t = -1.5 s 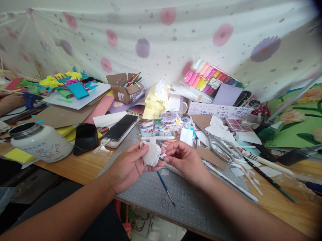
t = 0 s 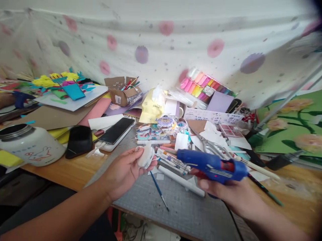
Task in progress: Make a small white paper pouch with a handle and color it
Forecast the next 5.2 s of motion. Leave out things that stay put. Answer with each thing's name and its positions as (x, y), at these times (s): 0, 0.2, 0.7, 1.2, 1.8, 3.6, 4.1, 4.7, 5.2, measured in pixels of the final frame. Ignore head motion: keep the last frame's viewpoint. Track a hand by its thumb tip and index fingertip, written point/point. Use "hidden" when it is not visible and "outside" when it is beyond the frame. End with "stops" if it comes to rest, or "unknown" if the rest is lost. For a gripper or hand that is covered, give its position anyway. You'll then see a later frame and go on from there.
white paper pouch: (146, 156) (145, 156) (149, 157) (148, 157) (149, 156) (150, 160) (154, 165) (156, 162) (160, 175)
blue hot glue gun: hidden (188, 163) (189, 165) (189, 173) (187, 177) (272, 187) stops
small white paper tab: hidden hidden hidden hidden hidden hidden hidden (172, 157) (171, 173)
left hand: (144, 152)/(150, 152) (143, 150)/(148, 150) (148, 151)/(152, 151) (146, 151)/(150, 150) (147, 150)/(154, 148) (148, 153)/(153, 153) (153, 155)/(158, 155) (155, 157)/(157, 155) (162, 166)/(163, 165)

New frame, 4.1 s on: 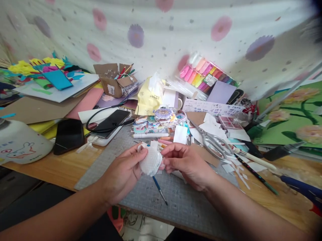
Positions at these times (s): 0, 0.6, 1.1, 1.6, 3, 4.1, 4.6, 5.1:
white paper pouch: (151, 160) (154, 157) (158, 170) (156, 168) (154, 157) (137, 138) (141, 143) (147, 155)
thin blue paintbrush: (159, 189) (159, 189) (159, 189) (159, 189) (159, 189) (149, 169) (170, 183) (194, 147)
small white paper tab: hidden (171, 151) (170, 169) (167, 168) (166, 162) hidden hidden hidden
left hand: (150, 150)/(155, 150) (152, 152)/(155, 149) (160, 161)/(161, 159) (158, 161)/(157, 155) (156, 154)/(153, 149) (138, 138)/(138, 135) (139, 144)/(137, 139) (151, 156)/(149, 150)
right hand: (163, 162)/(164, 155) (176, 154)/(179, 154) (183, 187)/(175, 183) (174, 184)/(169, 186) (175, 163)/(170, 164) (154, 194)/(154, 187) (173, 189)/(164, 190) (209, 145)/(200, 144)

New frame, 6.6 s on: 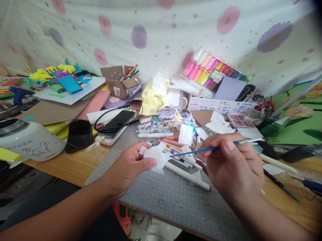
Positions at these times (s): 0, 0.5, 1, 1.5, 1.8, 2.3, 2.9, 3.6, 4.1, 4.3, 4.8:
white paper pouch: (155, 159) (159, 166) (160, 169) (159, 164) (160, 171) (161, 176) (162, 171) (163, 163) (164, 161) (163, 158) (167, 159)
thin blue paintbrush: (214, 149) (207, 148) (203, 150) (208, 142) (193, 162) (184, 162) (183, 164) (186, 161) (187, 164) (186, 161) (190, 162)
left hand: (159, 160)/(154, 155) (162, 169)/(156, 160) (163, 170)/(158, 164) (160, 165)/(157, 159) (164, 167)/(158, 167) (167, 174)/(163, 170) (167, 171)/(164, 165) (161, 162)/(158, 158) (161, 161)/(158, 157) (163, 161)/(163, 155) (163, 162)/(158, 159)
right hand: (223, 143)/(216, 148) (216, 143)/(211, 150) (203, 145)/(199, 153) (220, 134)/(216, 142) (184, 149)/(183, 162) (170, 166)/(175, 174) (164, 173)/(175, 173) (168, 163)/(177, 166) (170, 160)/(177, 166) (169, 158)/(176, 164) (172, 154)/(179, 160)

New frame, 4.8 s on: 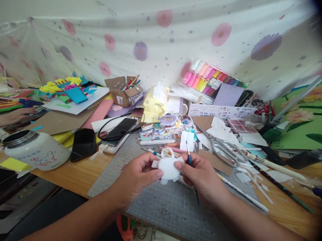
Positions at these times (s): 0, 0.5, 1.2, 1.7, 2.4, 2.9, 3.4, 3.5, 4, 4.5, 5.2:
white paper pouch: (169, 167) (166, 164) (165, 160) (171, 156) (178, 148) (185, 141) (180, 146) (179, 146) (178, 148) (187, 140) (189, 140)
thin blue paintbrush: (192, 170) (191, 170) (189, 171) (192, 170) (194, 168) (197, 169) (195, 173) (194, 174) (193, 174) (199, 169) (198, 170)
left hand: (165, 170)/(161, 167) (160, 161)/(158, 165) (159, 159)/(157, 164) (163, 164)/(160, 170) (185, 166)/(184, 157) (181, 195)/(177, 201) (178, 160)/(177, 159) (178, 160)/(177, 157) (177, 159)/(176, 160) (168, 192)/(164, 205) (196, 199)/(194, 208)
right hand: (174, 162)/(181, 168) (177, 156)/(176, 160) (175, 161)/(177, 168) (178, 158)/(184, 164) (183, 155)/(186, 162) (188, 149)/(193, 157) (186, 153)/(190, 162) (185, 154)/(189, 163) (183, 155)/(188, 163) (191, 146)/(194, 155) (192, 150)/(196, 158)

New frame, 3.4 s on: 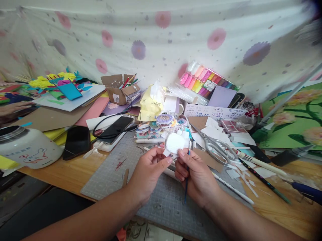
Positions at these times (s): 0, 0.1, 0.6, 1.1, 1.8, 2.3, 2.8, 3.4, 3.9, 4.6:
white paper pouch: (175, 143) (174, 143) (173, 145) (181, 138) (183, 137) (183, 138) (167, 154) stops
thin blue paintbrush: (188, 169) (188, 169) (186, 170) (192, 165) (191, 166) (201, 209) (174, 159) (179, 166) stops
left hand: (173, 157)/(172, 156) (173, 156)/(172, 154) (172, 155)/(171, 157) (163, 187)/(158, 199) (189, 193)/(186, 201) outside (156, 181)/(159, 186) (153, 183)/(156, 188) (150, 181)/(156, 185) (149, 185)/(153, 187)
right hand: (180, 149)/(184, 158) (179, 150)/(183, 159) (177, 152)/(182, 160) (185, 143)/(188, 152) (186, 147)/(189, 154) (186, 139)/(191, 145) (174, 162)/(170, 152) (171, 163)/(168, 167) (173, 162)/(169, 167) (169, 169)/(166, 171)

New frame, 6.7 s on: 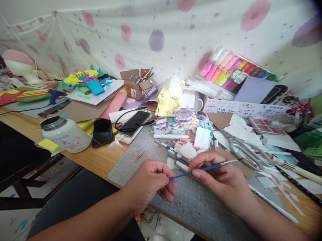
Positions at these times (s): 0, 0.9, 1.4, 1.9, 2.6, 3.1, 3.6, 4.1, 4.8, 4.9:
thin blue paintbrush: (203, 169) (212, 165) (205, 162) (205, 162) (204, 165) (203, 165) (202, 163) (206, 164) (202, 160) (203, 161)
left hand: (171, 181)/(174, 182) (144, 189)/(148, 164) (137, 181)/(138, 186) (175, 174)/(177, 181) (171, 177)/(175, 180) (171, 178)/(176, 181) (172, 177)/(175, 179) (177, 174)/(170, 184) (171, 173)/(176, 175) (173, 173)/(177, 175)
right hand: (192, 170)/(192, 166) (202, 163)/(201, 161) (200, 160)/(200, 160) (193, 162)/(195, 163) (193, 165)/(193, 167) (193, 164)/(194, 167) (196, 163)/(195, 163) (195, 167)/(195, 169) (198, 159)/(197, 161) (198, 159)/(196, 161)

